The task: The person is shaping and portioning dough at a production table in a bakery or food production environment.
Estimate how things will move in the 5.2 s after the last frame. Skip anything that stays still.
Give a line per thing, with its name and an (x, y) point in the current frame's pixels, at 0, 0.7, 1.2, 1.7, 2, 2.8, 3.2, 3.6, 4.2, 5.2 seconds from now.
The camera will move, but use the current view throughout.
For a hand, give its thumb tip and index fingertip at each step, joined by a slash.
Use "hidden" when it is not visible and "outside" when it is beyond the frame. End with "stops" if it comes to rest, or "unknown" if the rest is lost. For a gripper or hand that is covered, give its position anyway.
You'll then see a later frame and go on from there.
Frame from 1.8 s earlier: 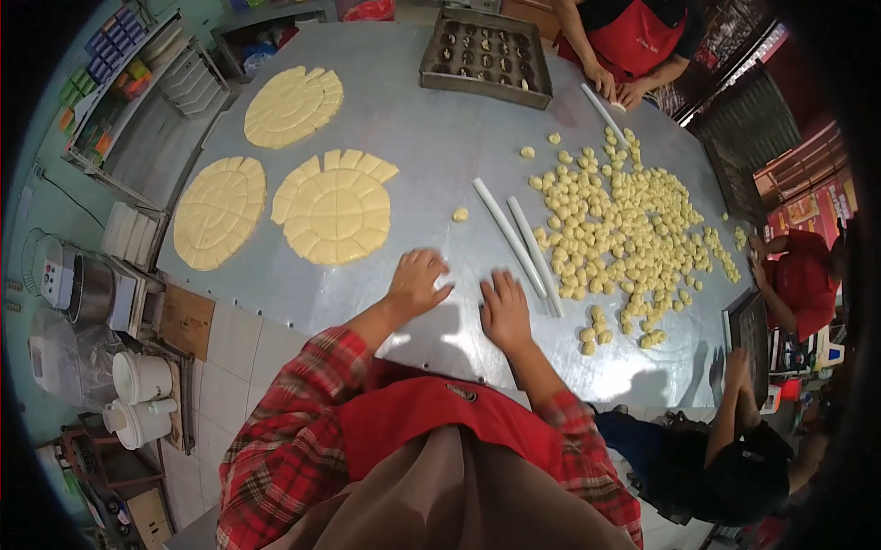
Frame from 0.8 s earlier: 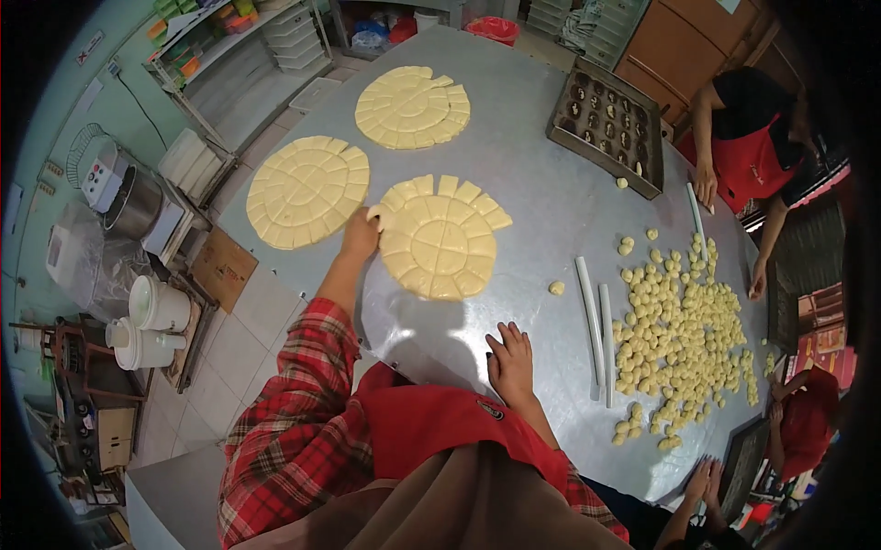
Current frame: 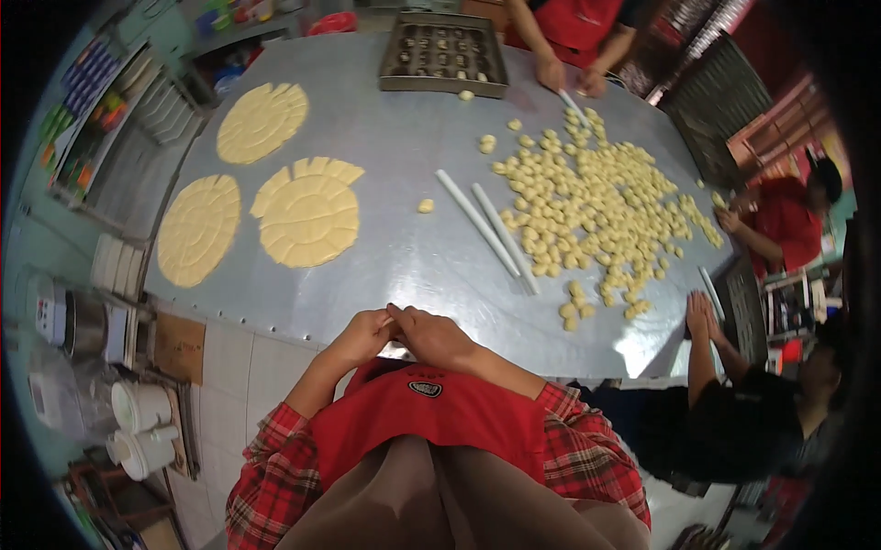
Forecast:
cut dough piece: (260, 205) (260, 205) (260, 205) (263, 205) (260, 208) (400, 314) (439, 337) (421, 300) (400, 258) hidden
cut dough piece: (270, 188) (270, 188) (270, 188) (270, 188) (270, 188) (270, 188) (270, 188) (270, 188) (270, 188) (215, 188)
left hand: (395, 326)/(402, 328) (420, 263)/(420, 239) (427, 280)/(421, 251) (266, 209)/(253, 198) (250, 210)/(251, 208) (413, 317)/(416, 315) (425, 332)/(430, 329) (422, 286)/(424, 259) (406, 264)/(410, 247) (229, 185)/(222, 181)
right hand: (400, 340)/(393, 311) (448, 300)/(442, 275) (434, 288)/(433, 264) (421, 217)/(413, 195) (389, 314)/(373, 298) (426, 331)/(410, 301) (455, 350)/(455, 343) (437, 318)/(437, 288) (449, 282)/(445, 263) (415, 279)/(402, 262)

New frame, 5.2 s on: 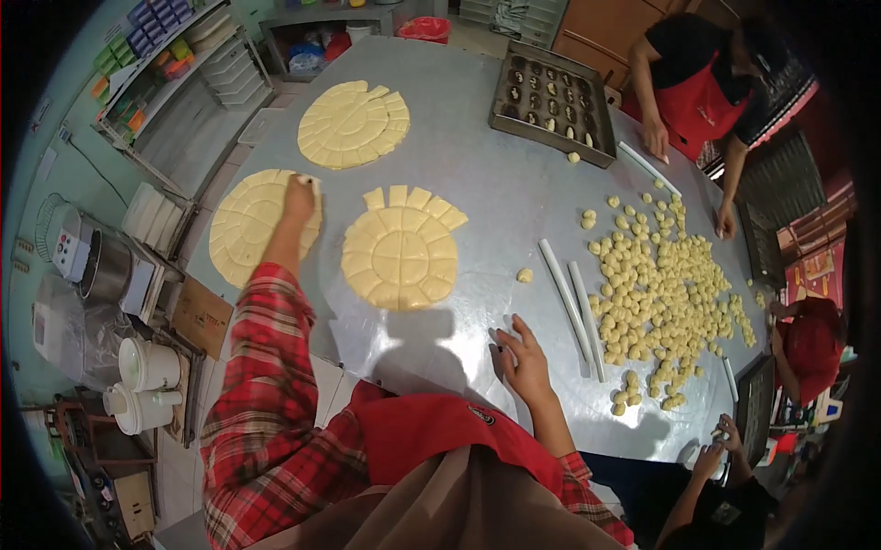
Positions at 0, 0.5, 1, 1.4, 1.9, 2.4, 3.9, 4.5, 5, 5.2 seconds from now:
cut dough piece: (307, 181) (373, 258) (466, 358) (461, 344) (454, 327) hidden hidden hidden hidden hidden
cut dough piece: (374, 199) (374, 199) (374, 199) (374, 199) (374, 199) (374, 199) (510, 364) hidden hidden hidden
cut dough piece: (398, 195) (398, 195) (398, 195) (398, 195) (398, 195) (398, 195) (398, 195) (398, 195) (398, 195) (414, 221)
left hand: (324, 184)/(317, 177) (481, 376)/(488, 379) (474, 368)/(481, 355) (482, 319)/(486, 293) (462, 328)/(465, 318) (449, 240)/(461, 219) (505, 368)/(503, 372) (485, 327)/(491, 306) (518, 254)/(532, 225) (414, 200)/(438, 186)
right hand: (509, 349)/(502, 330) (492, 391)/(495, 364) (544, 419)/(547, 408) (530, 365)/(535, 343) (529, 375)/(529, 358) (595, 278)/(593, 263) (534, 427)/(529, 418) (550, 369)/(552, 350) (599, 288)/(607, 266) (588, 317)/(600, 290)

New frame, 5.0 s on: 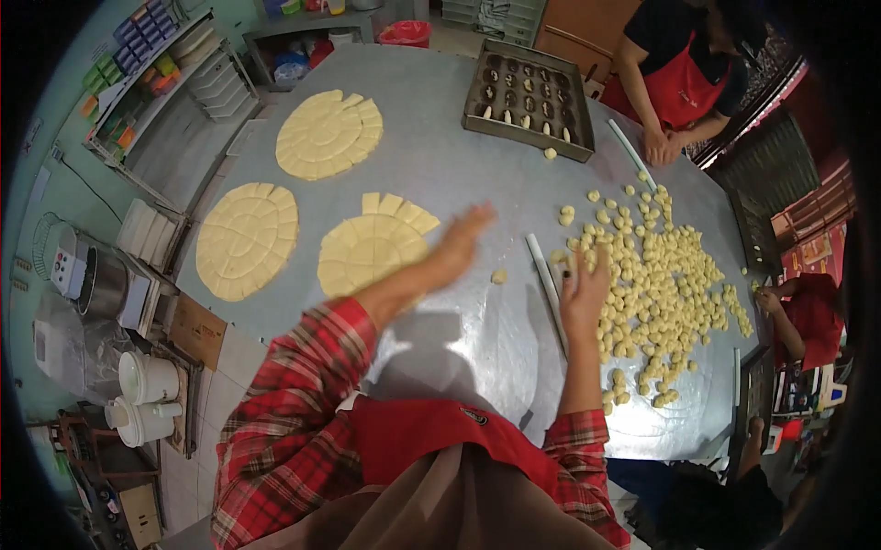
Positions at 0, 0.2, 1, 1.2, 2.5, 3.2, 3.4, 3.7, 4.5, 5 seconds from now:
cut dough piece: (370, 202) (385, 227) (462, 352) (477, 382) hidden hidden hidden hidden hidden hidden
cut dough piece: (391, 203) (391, 203) (391, 203) (391, 203) (391, 203) (363, 165) (444, 260) (476, 368) hidden hidden
cut dough piece: (409, 212) (409, 212) (409, 212) (409, 212) (409, 212) (409, 212) (409, 212) (409, 212) (409, 212) (403, 189)
left hand: (481, 251)/(494, 220) (376, 203)/(399, 187) (472, 358)/(473, 360) (477, 387)/(474, 389) (452, 312)/(459, 293) (369, 185)/(376, 174) (442, 273)/(444, 268) (471, 367)/(472, 369) (436, 345)/(447, 326) (423, 212)/(444, 191)
right hand: (569, 280)/(576, 257) (561, 310)/(571, 282) (475, 372)/(477, 341) (488, 401)/(491, 391) (513, 365)/(513, 363) (497, 349)/(499, 323) (483, 343)/(489, 310) (479, 380)/(482, 361) (517, 406)/(518, 386) (545, 331)/(553, 300)

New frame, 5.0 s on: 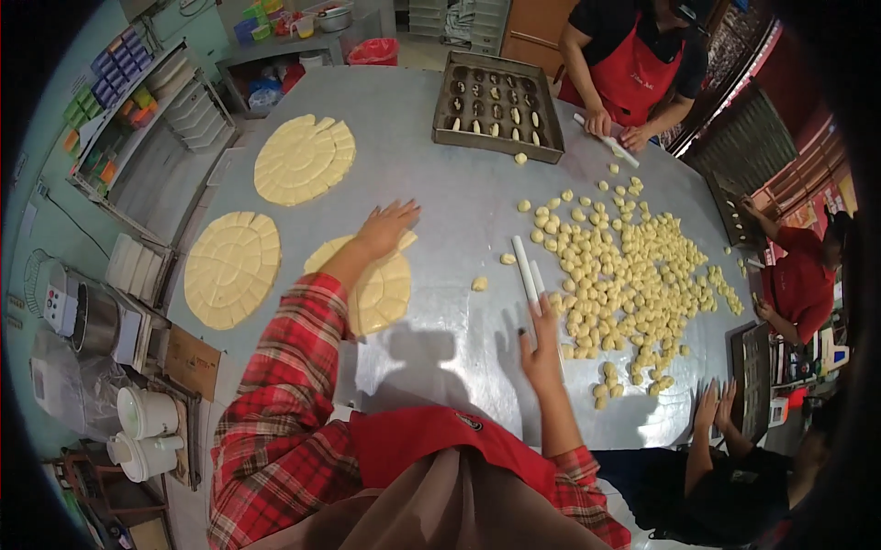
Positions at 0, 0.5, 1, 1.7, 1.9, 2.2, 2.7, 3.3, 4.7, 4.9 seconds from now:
cut dough piece: (381, 208) (374, 187) (474, 381) hidden hidden hidden hidden hidden hidden hidden
cut dough piece: (407, 239) (407, 239) (407, 239) (407, 239) (407, 239) (407, 239) (447, 228) (487, 391) hidden hidden
left hand: (403, 229)/(422, 207) (371, 198)/(374, 182) (473, 383)/(469, 384) (457, 331)/(461, 308) (426, 373)/(434, 352) (450, 251)/(438, 218) (451, 246)/(451, 231) (471, 382)/(476, 379) (433, 374)/(446, 356) (432, 382)/(442, 365)
right hand: (530, 333)/(534, 302) (492, 364)/(490, 338) (483, 392)/(484, 380) (494, 369)/(497, 346) (509, 412)/(505, 398) (573, 322)/(585, 292) (490, 367)/(488, 338) (496, 406)/(500, 391) (582, 191)/(584, 184) (524, 176)/(518, 170)

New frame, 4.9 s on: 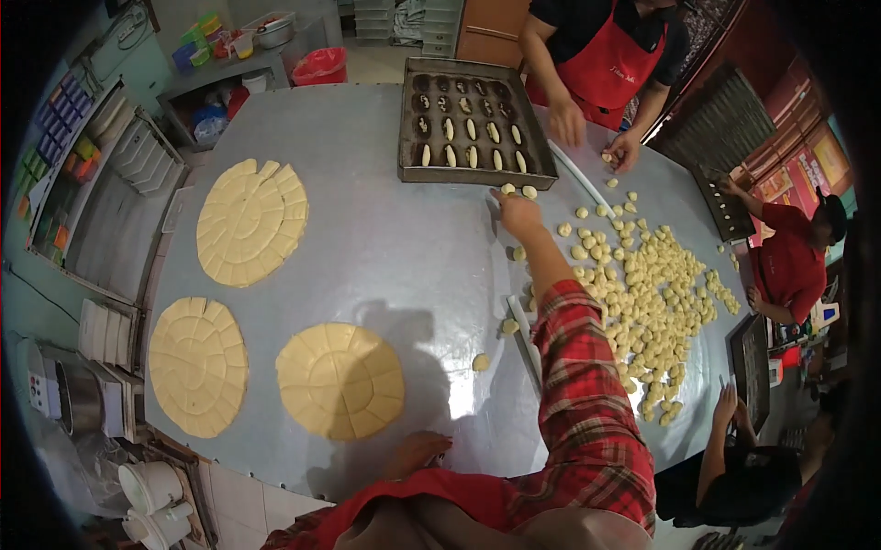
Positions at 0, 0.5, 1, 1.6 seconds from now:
small dough ball: (508, 191) (539, 191) hidden hidden
left hand: (440, 459)/(448, 444) (440, 458)/(452, 446) (441, 454)/(449, 444) (384, 380)/(364, 348)
right hand: (508, 206)/(500, 198) (546, 204)/(544, 197) (569, 244)/(566, 232) (394, 337)/(399, 317)

